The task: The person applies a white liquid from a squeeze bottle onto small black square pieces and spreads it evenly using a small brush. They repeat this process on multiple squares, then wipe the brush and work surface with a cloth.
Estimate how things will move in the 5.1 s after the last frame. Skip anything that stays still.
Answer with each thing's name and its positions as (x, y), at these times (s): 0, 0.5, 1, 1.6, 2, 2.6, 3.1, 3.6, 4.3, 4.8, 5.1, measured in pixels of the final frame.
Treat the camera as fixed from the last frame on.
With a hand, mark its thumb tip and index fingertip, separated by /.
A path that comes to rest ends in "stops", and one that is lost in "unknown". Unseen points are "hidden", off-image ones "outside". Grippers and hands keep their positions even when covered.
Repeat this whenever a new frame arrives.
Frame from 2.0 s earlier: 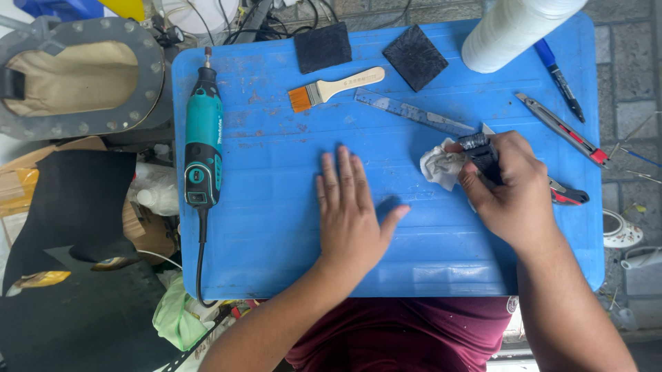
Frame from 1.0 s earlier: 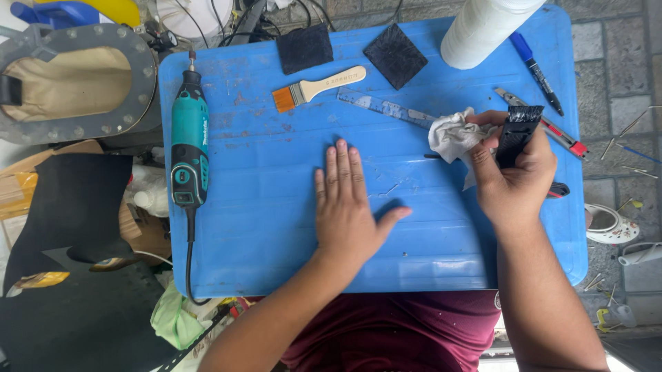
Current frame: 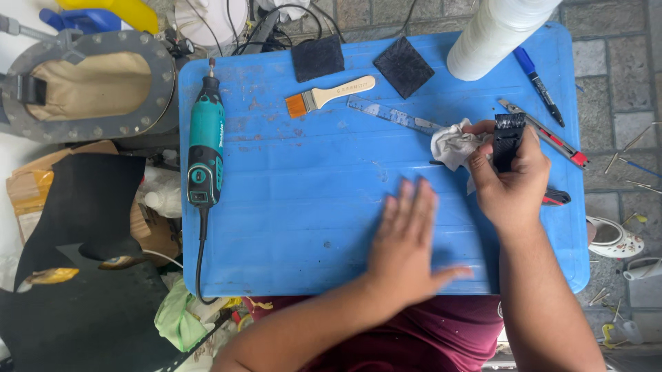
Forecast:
black plastic scraper: (507, 142) (504, 142) (514, 141) (554, 136) (645, 153) (593, 135) (568, 132) (552, 136) stops
crumpled white cloth: (455, 146) (456, 146) (460, 143) (485, 138) (573, 118) (510, 132) (494, 132) (483, 137) stops
left hand: (468, 273)/(427, 192) (476, 271)/(428, 191) (468, 276)/(424, 194) (434, 238)/(399, 169) (450, 258)/(415, 177) (390, 165)/(390, 155) (371, 185)/(367, 183) (376, 203)/(367, 201) (411, 191)/(423, 189) (408, 178)/(408, 175) (413, 172)/(407, 168)
right hand: (477, 143)/(483, 138) (476, 144)/(483, 144) (479, 143)/(492, 144) (504, 137)/(524, 147) (589, 133)/(620, 143) (533, 133)/(559, 141) (514, 135)/(534, 145) (502, 138)/(523, 147) stops

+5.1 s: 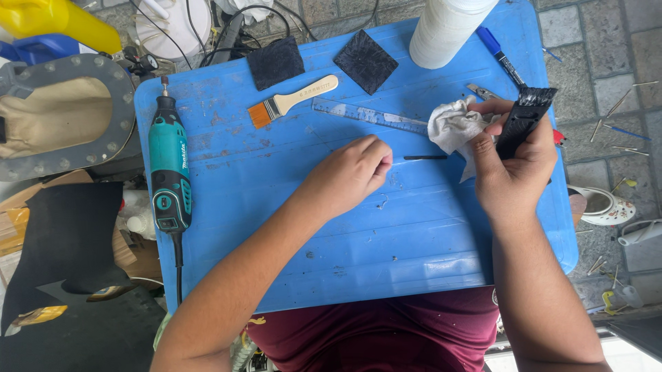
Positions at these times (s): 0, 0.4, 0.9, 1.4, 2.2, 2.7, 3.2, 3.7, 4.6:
black plastic scraper: (524, 121) (517, 123) (495, 128) (493, 130) (492, 130) (493, 127) (490, 126) (494, 128) (523, 159)
crumpled white cloth: (456, 128) (451, 129) (440, 136) (441, 137) (443, 137) (443, 135) (441, 134) (443, 136) (467, 166)
left hand: (390, 170)/(383, 166) (380, 179)/(380, 180) (384, 179)/(392, 163) (385, 185)/(386, 182) (394, 190)/(397, 187) (388, 144)/(384, 146) (393, 179)/(387, 179) (390, 173)/(383, 167) (397, 166)/(393, 161)
right hand: (474, 127)/(494, 133) (470, 130)/(489, 135) (459, 137)/(474, 134) (464, 135)/(472, 126) (464, 134)/(477, 129) (464, 136)/(477, 133) (464, 132)/(474, 128) (467, 132)/(477, 126) (493, 167)/(509, 150)

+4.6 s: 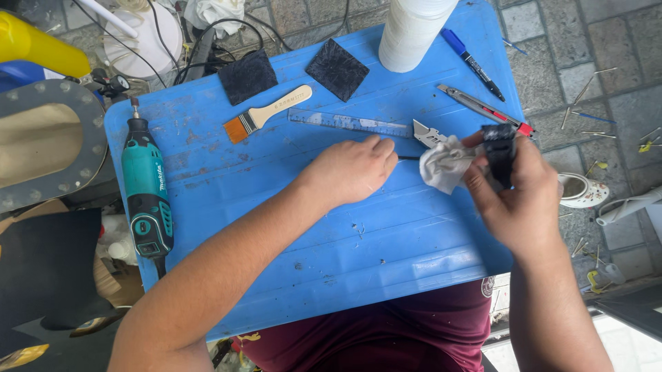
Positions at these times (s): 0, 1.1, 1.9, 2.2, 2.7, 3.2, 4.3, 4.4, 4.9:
black plastic scraper: (500, 154) (461, 82) (533, 66) (421, 112) hidden hidden hidden hidden hidden
crumpled white cloth: (447, 164) (435, 122) stops
slim silver and red snap-off knife: (486, 111) (486, 111) (486, 111) (486, 111) (486, 111) (486, 111) (480, 103) (485, 100) (433, 199)
left hand: (381, 169)/(376, 164) (382, 209)/(377, 193) (290, 266)/(225, 238) (298, 284)/(210, 276) (341, 234)/(259, 207) (400, 229)/(331, 179) (348, 230)/(278, 191) (381, 250)/(327, 188) (402, 259)/(381, 181)
right hand: (472, 163)/(486, 146) (466, 100)/(468, 81) (549, 94)/(564, 84) (435, 113)/(442, 107) (572, 191)/(592, 188) (576, 175)/(587, 169) (491, 116)/(499, 108) (495, 114)/(504, 107) (443, 209)/(439, 188)

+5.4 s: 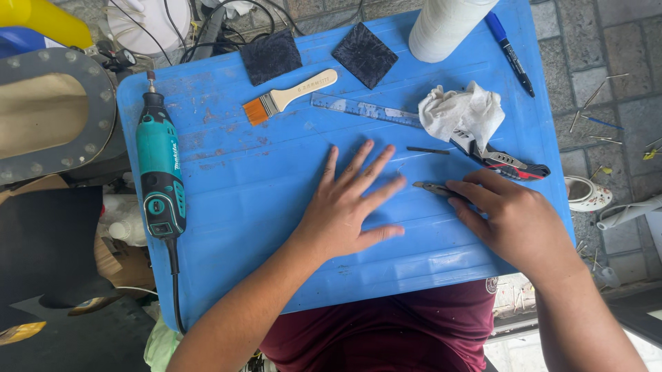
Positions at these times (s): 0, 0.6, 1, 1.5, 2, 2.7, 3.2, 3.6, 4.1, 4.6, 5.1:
slim silver and red snap-off knife: (455, 195) (434, 185) (428, 179) (477, 183) (499, 164) (471, 182) (485, 180) (465, 193) (393, 181) (396, 157) (511, 132)
left hand: (401, 231)/(398, 178) (376, 191)/(373, 161) (375, 193)/(374, 157) (384, 173)/(395, 163) (391, 173)/(387, 166) (396, 174)/(390, 170) (400, 178)/(399, 177) (367, 192)/(360, 195) (268, 189)/(255, 184) (331, 182)/(326, 165) (366, 154)/(355, 148)
right hand: (452, 205)/(452, 187) (431, 193)/(433, 178) (427, 189)/(430, 173) (467, 191)/(473, 173) (477, 168)/(499, 131) (457, 194)/(453, 170) (469, 188)/(468, 164) (456, 203)/(449, 181) (387, 189)/(381, 168) (388, 164)/(385, 143) (493, 131)/(498, 111)

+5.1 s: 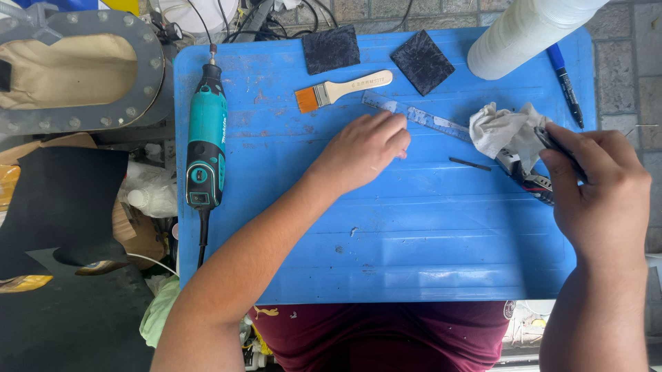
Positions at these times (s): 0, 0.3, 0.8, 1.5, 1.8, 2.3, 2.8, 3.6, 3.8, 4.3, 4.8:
slim silver and red snap-off knife: (562, 152) (551, 133) (553, 106) (534, 103) (528, 102) (555, 95) stops
black square piece: (422, 62) (422, 62) (422, 62) (422, 62) (422, 62) (422, 62) (404, 64) (411, 120) (415, 132) (422, 133) (556, 101)
left hand: (403, 155)/(394, 148) (399, 130)/(386, 126) (399, 159)/(395, 152) (358, 205)/(339, 205) (349, 248)/(355, 234) (314, 302)/(314, 300) (324, 67)/(300, 20) (403, 136)/(403, 125) (402, 141)/(402, 131) (399, 134)/(406, 131) (360, 94)/(355, 69)
right hand: (541, 149)/(550, 130) (536, 133)/(541, 112) (539, 116)/(537, 94) (531, 106)/(526, 94) (531, 105)/(520, 96) (474, 110)/(491, 93) (401, 90)/(420, 49) (431, 145)/(474, 76) (435, 137)/(435, 111) (443, 134)/(435, 124) (577, 92)/(578, 92)

